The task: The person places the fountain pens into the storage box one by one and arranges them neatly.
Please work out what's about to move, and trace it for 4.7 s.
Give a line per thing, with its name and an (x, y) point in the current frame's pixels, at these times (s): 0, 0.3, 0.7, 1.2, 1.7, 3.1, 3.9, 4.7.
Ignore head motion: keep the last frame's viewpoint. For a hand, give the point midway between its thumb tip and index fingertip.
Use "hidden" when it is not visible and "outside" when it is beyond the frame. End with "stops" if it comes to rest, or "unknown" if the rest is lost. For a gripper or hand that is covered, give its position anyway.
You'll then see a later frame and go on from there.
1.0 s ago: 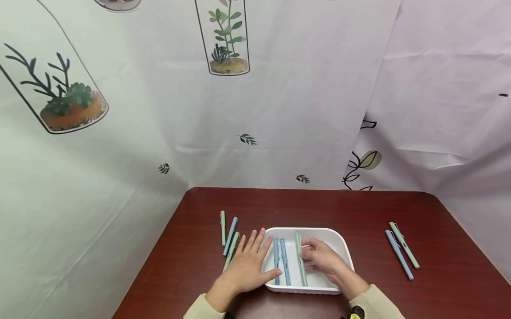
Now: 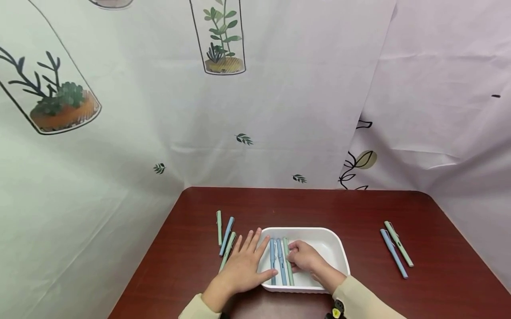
right hand: (285, 258) (286, 258) (287, 258) (290, 260) (298, 252) (352, 237) (371, 239) (386, 244)

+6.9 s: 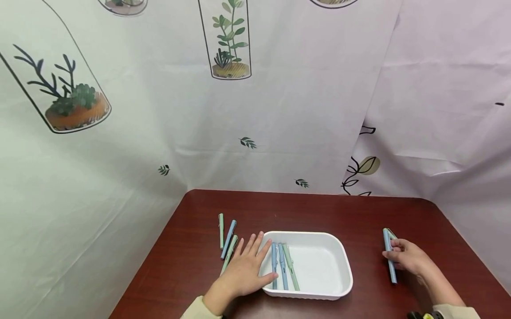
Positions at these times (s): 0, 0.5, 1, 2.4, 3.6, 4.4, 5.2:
blue fountain pen: hidden (385, 252) (380, 250) (342, 253) (316, 258) (311, 262) (306, 264)

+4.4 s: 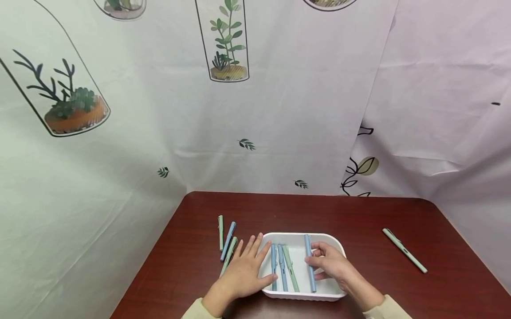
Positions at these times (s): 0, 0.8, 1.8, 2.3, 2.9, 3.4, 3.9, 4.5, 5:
blue fountain pen: (310, 263) (305, 265) (300, 266) stops
right hand: (305, 258) (300, 263) (295, 265) (294, 267) (294, 269) (298, 261) (310, 250) (335, 239) (356, 232)

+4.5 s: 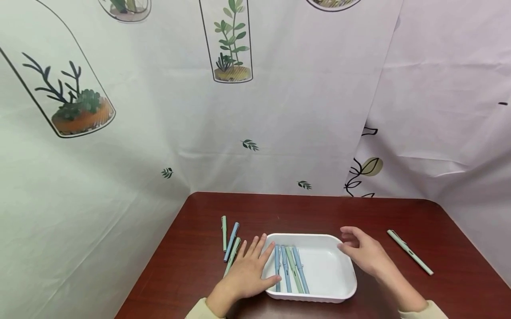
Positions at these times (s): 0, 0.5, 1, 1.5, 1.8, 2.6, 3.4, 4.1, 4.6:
right hand: (339, 240) (360, 233) (378, 230) (393, 230) (401, 232) (403, 237) unknown

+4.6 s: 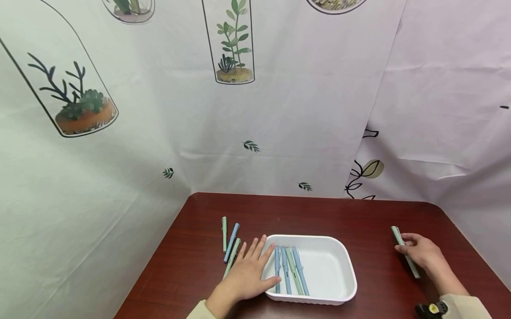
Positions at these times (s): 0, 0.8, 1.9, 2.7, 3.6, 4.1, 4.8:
green fountain pen: hidden (393, 250) (371, 257) (346, 260) (322, 268) (316, 270) (309, 272)

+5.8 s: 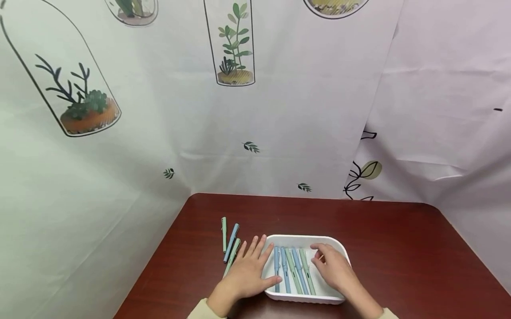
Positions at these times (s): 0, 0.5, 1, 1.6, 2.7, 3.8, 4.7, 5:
left hand: (274, 263) (274, 262) (274, 262) (262, 251) (218, 223) (219, 229) (218, 225) (220, 224)
right hand: (311, 257) (329, 259) (326, 265) stops

